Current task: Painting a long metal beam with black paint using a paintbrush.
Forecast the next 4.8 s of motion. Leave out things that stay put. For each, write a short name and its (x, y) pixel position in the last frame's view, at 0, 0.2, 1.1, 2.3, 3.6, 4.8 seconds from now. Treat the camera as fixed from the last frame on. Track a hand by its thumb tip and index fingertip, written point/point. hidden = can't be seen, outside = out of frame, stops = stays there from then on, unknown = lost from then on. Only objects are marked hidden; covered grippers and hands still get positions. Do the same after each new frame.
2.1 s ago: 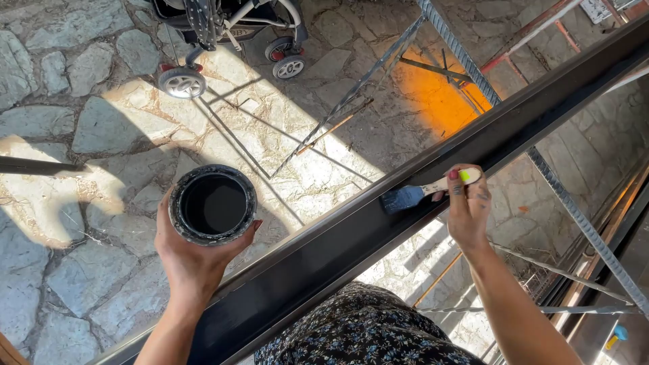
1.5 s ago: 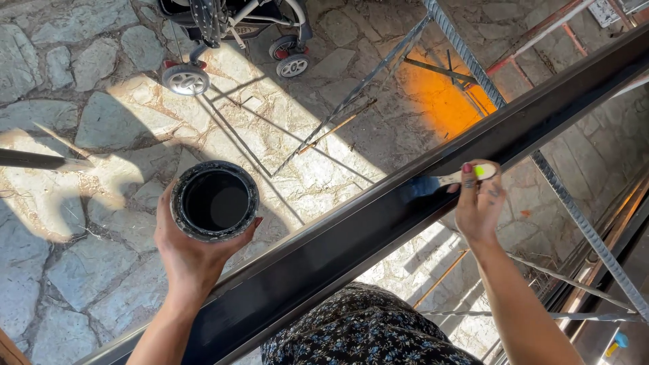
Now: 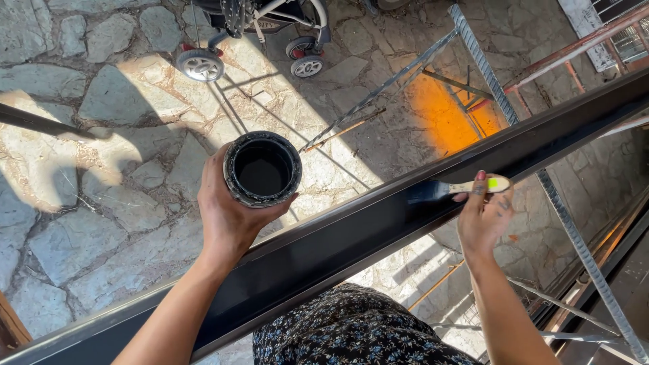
wooden-handled paintbrush: (458, 188) (409, 210) (478, 188) (429, 214) (490, 186) (448, 178)
right hand: (480, 175)/(480, 178) (429, 196)/(428, 193) (493, 178)/(493, 179) (444, 205)/(440, 210) (511, 179)/(494, 189) (455, 175)/(446, 171)

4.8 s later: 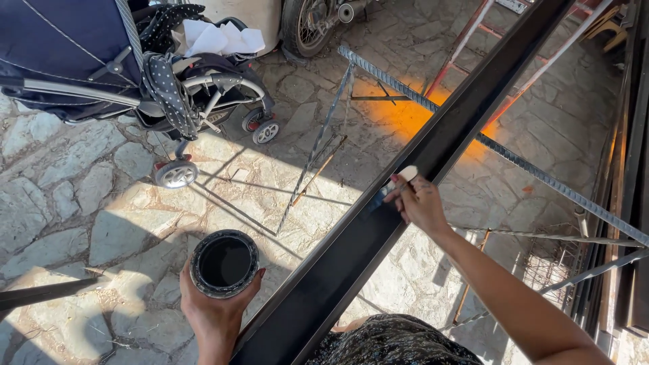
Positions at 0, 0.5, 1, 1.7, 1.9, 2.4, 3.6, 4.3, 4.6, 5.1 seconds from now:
jar of black paint: (225, 264) (224, 260) (223, 262) (227, 261) (227, 260) (226, 268) (249, 276) (245, 279) (237, 279) (309, 195)
wooden-handled paintbrush: (393, 186) (419, 171) (437, 155) (420, 184) (346, 263) (436, 167) (250, 274) (281, 261) (317, 232) (447, 160)
left hand: (260, 274)/(196, 253) (260, 271)/(197, 251) (258, 271)/(193, 252) (257, 273)/(194, 252) (255, 269)/(191, 247) (254, 280)/(195, 256) (271, 300)/(213, 261) (274, 300)/(204, 267) (270, 289)/(199, 266) (341, 202)/(274, 185)
right hand: (396, 181)/(390, 179) (428, 161)/(423, 160) (446, 143)/(438, 156) (435, 169)/(429, 189) (350, 243)/(350, 274) (441, 150)/(437, 175) (243, 266)/(251, 281) (301, 232)/(303, 255) (339, 211)/(334, 229) (465, 143)/(456, 162)

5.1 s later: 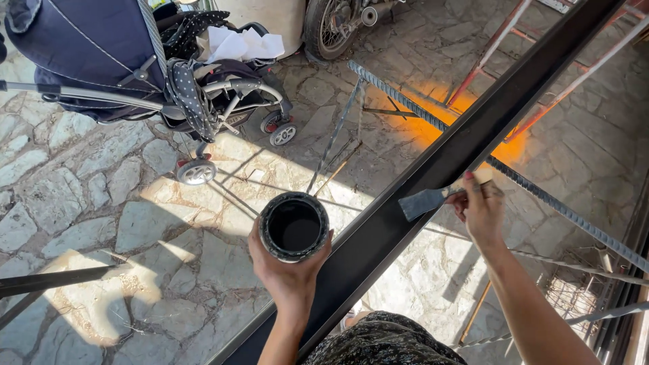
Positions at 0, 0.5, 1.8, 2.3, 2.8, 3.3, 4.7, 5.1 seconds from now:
jar of black paint: (294, 226) (303, 206) (305, 203) (308, 202) (311, 203) stops
wooden-handled paintbrush: (446, 192) (462, 157) (419, 185) (418, 198) (422, 196) (439, 175) (447, 162) (444, 171)
left hand: (326, 235)/(261, 215) (329, 211)/(276, 195) (330, 210)/(277, 193) (333, 210)/(281, 190) (335, 212)/(282, 190) (336, 213)/(285, 190) stops
right hand: (466, 176)/(456, 195) (471, 147)/(462, 164) (426, 179)/(418, 190) (431, 186)/(425, 205) (426, 184)/(427, 205) (450, 158)/(445, 178) (457, 148)/(452, 161) (459, 153)/(450, 163)

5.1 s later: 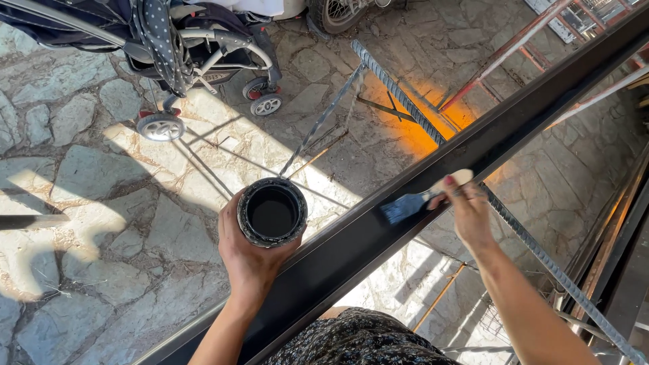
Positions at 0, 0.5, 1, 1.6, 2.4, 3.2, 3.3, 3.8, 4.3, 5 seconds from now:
jar of black paint: (272, 212) (273, 212) (274, 212) (273, 213) (272, 214) (279, 216) (279, 216) (282, 215) (290, 223) (344, 165)
wooden-handled paintbrush: (427, 196) (452, 180) (485, 154) (499, 151) (534, 131) (286, 199) (284, 200) (293, 216) (342, 192) (493, 155)
left hand: (297, 229)/(242, 193) (298, 228)/(242, 191) (299, 228)/(245, 191) (300, 228)/(244, 192) (297, 233)/(242, 193) (301, 241)/(246, 195) (300, 242)/(246, 196) (298, 242)/(249, 195) (312, 242)/(262, 197) (365, 182)/(317, 144)
right hand: (449, 180)/(435, 188) (475, 163)/(461, 183) (502, 141)/(483, 162) (512, 145)/(500, 163) (568, 122)/(527, 135) (284, 194)/(288, 213) (282, 196)/(288, 217) (302, 204)/(297, 229) (363, 175)/(364, 193) (515, 141)/(501, 150)

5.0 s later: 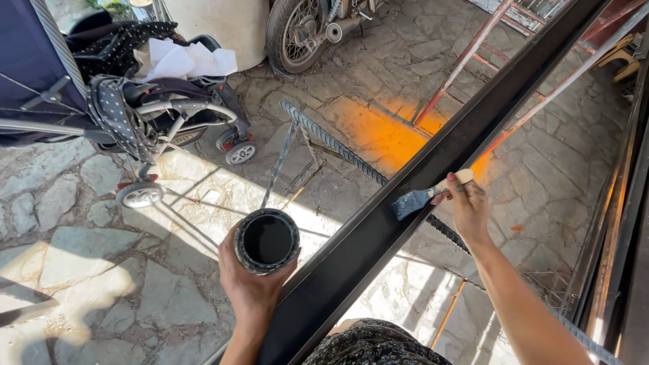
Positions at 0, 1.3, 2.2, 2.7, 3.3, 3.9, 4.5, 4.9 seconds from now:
wooden-handled paintbrush: (433, 192) (416, 187) (429, 177) (440, 174) (480, 192) (435, 190) (423, 208) (427, 198)
right hand: (450, 176)/(440, 185) (425, 177)/(420, 188) (439, 166)/(434, 181) (456, 166)/(440, 183) (509, 184)/(500, 181) (449, 183)/(441, 184) (443, 196)/(437, 195) (443, 190)/(433, 193)

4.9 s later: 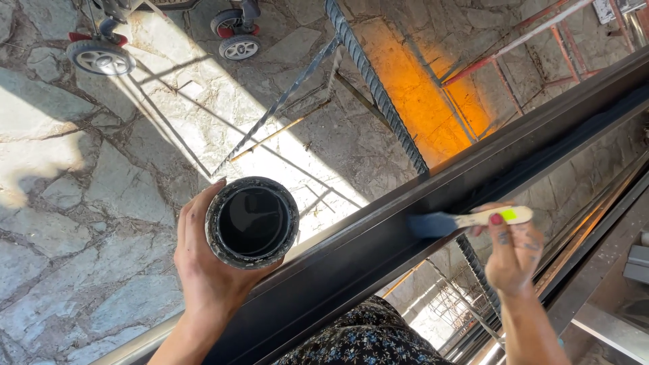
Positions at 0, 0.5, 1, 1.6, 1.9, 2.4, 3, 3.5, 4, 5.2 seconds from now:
wooden-handled paintbrush: (469, 220) (515, 186) (526, 174) (523, 170) (505, 166) (517, 168) (525, 183) (529, 164) (526, 173) (297, 280)
right hand: (495, 219)/(479, 216) (539, 181)/(530, 182) (552, 168)/(539, 169) (555, 167)/(546, 165) (528, 157)/(512, 165) (541, 162)/(524, 162) (551, 183)/(537, 177) (551, 155)/(531, 167) (551, 164)/(531, 180) (319, 278)/(300, 267)

